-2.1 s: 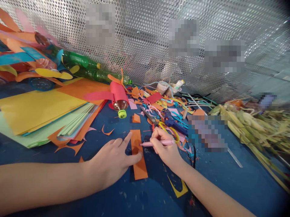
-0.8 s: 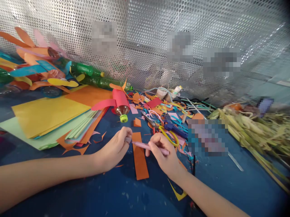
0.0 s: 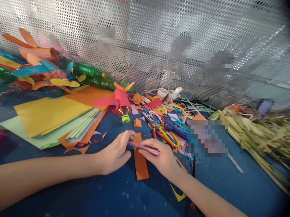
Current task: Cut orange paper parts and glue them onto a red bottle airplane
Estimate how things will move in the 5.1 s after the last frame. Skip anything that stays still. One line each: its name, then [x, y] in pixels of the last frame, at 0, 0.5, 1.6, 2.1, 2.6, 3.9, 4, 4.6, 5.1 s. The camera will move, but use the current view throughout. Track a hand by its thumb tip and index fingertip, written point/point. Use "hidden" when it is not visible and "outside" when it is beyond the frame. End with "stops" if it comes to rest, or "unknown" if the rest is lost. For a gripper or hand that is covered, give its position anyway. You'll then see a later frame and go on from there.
orange paper strip: [140, 157] [140, 157] [136, 156] [141, 124] [144, 122] stops
red and yellow scissors: [160, 130] [160, 130] [158, 133] [167, 125] [167, 136] [165, 141] [164, 141] [163, 138] [164, 138]
left hand: [126, 151]/[136, 141] [126, 151]/[137, 141] [131, 152]/[139, 152] [143, 118]/[141, 118] [147, 115]/[146, 117] [147, 117]/[143, 116] [148, 117]/[142, 116] [148, 117]/[143, 116] [148, 116]/[146, 117]
right hand: [141, 150]/[139, 146] [139, 147]/[132, 143] [162, 139]/[164, 136] [160, 131]/[160, 135] [165, 138]/[158, 144] [158, 144]/[164, 154] [158, 144]/[165, 154] [158, 146]/[164, 151] [157, 146]/[166, 151]

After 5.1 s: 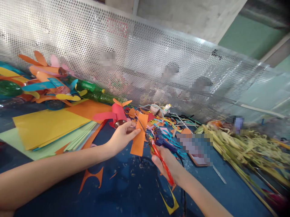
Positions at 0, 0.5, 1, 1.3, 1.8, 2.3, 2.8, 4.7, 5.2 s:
orange paper strip: [139, 136] [143, 138] [144, 140] [144, 140] [143, 138] [146, 140] [146, 139] [144, 140] [142, 140]
red and yellow scissors: [154, 148] [155, 148] [156, 150] [156, 150] [156, 150] [158, 152] [159, 153] [157, 151] [155, 150]
left hand: [142, 130]/[140, 130] [144, 133]/[144, 136] [144, 134]/[144, 138] [145, 134]/[143, 138] [143, 131]/[142, 128] [145, 132]/[141, 135] [144, 133]/[140, 135] [141, 128]/[144, 133] [140, 127]/[142, 130]
right hand: [149, 155]/[157, 160] [153, 153]/[154, 163] [155, 152]/[155, 166] [154, 152]/[155, 166] [153, 151]/[154, 165] [156, 151]/[156, 166] [154, 149]/[156, 167] [152, 150]/[155, 165] [152, 150]/[154, 163]

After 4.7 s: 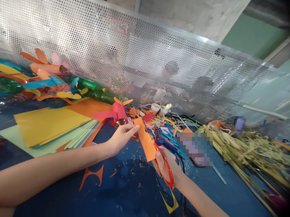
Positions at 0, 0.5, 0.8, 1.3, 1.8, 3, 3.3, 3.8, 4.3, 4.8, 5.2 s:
orange paper strip: [145, 139] [142, 139] [142, 139] [144, 146] hidden [136, 144] [134, 141] [129, 135] [130, 135] [136, 127] [134, 123]
right hand: [153, 149]/[155, 164] [153, 149]/[154, 162] [152, 151]/[152, 162] [152, 155]/[147, 162] [151, 154]/[146, 160] [156, 150]/[154, 161] [156, 149]/[158, 161] [155, 147]/[159, 159] [165, 142]/[157, 159] [159, 149]/[153, 159] [153, 157]/[152, 161]

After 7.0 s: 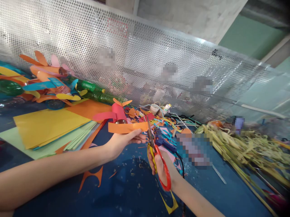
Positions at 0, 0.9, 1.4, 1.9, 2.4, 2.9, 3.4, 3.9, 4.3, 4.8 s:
orange paper strip: [128, 128] [126, 118] [127, 116] [128, 115] [129, 115] [129, 113] [134, 118] stops
left hand: [141, 130]/[144, 135] [138, 127]/[138, 131] [137, 126]/[136, 130] [136, 125]/[134, 128] [136, 122]/[134, 128] [136, 121]/[135, 127] [141, 128]/[142, 133] [141, 129]/[142, 134] [142, 130]/[141, 137] [143, 130]/[143, 136]
right hand: [154, 153]/[151, 161] [151, 153]/[154, 164] [150, 151]/[154, 163] [148, 153]/[152, 163] [149, 153]/[155, 163] [149, 155]/[152, 168] [150, 159]/[146, 164] [151, 159]/[146, 163] [152, 158]/[147, 165] [153, 159]/[148, 164]

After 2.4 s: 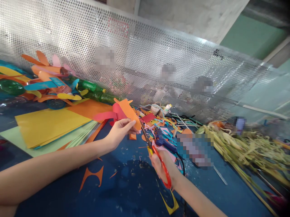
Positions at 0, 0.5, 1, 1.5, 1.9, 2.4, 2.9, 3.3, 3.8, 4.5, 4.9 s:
orange paper strip: [130, 115] [130, 113] [135, 118] [135, 118] [135, 119] [135, 119] [135, 121] [135, 121] [134, 120] [134, 120] [140, 125]
left hand: [137, 122]/[135, 128] [137, 121]/[136, 127] [142, 128]/[143, 133] [141, 129]/[143, 134] [143, 130]/[142, 137] [144, 130]/[144, 136] [143, 130]/[142, 135] [139, 125]/[140, 126] [138, 124]/[140, 125] [138, 124]/[141, 124] [143, 129]/[145, 128]
right hand: [149, 153]/[156, 163] [149, 155]/[153, 168] [151, 159]/[146, 164] [152, 159]/[147, 163] [153, 158]/[148, 165] [154, 159]/[148, 164] [153, 157]/[151, 164] [152, 157]/[154, 166] [151, 156]/[154, 164] [153, 157]/[151, 166] [154, 157]/[149, 163]

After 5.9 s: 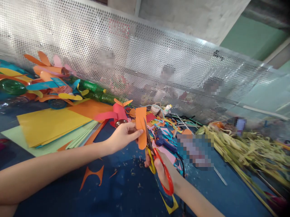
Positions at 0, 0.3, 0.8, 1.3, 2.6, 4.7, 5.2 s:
left hand: [144, 131]/[147, 131] [144, 131]/[148, 131] [143, 131]/[146, 133] [143, 129]/[145, 132] [144, 132]/[145, 137] stops

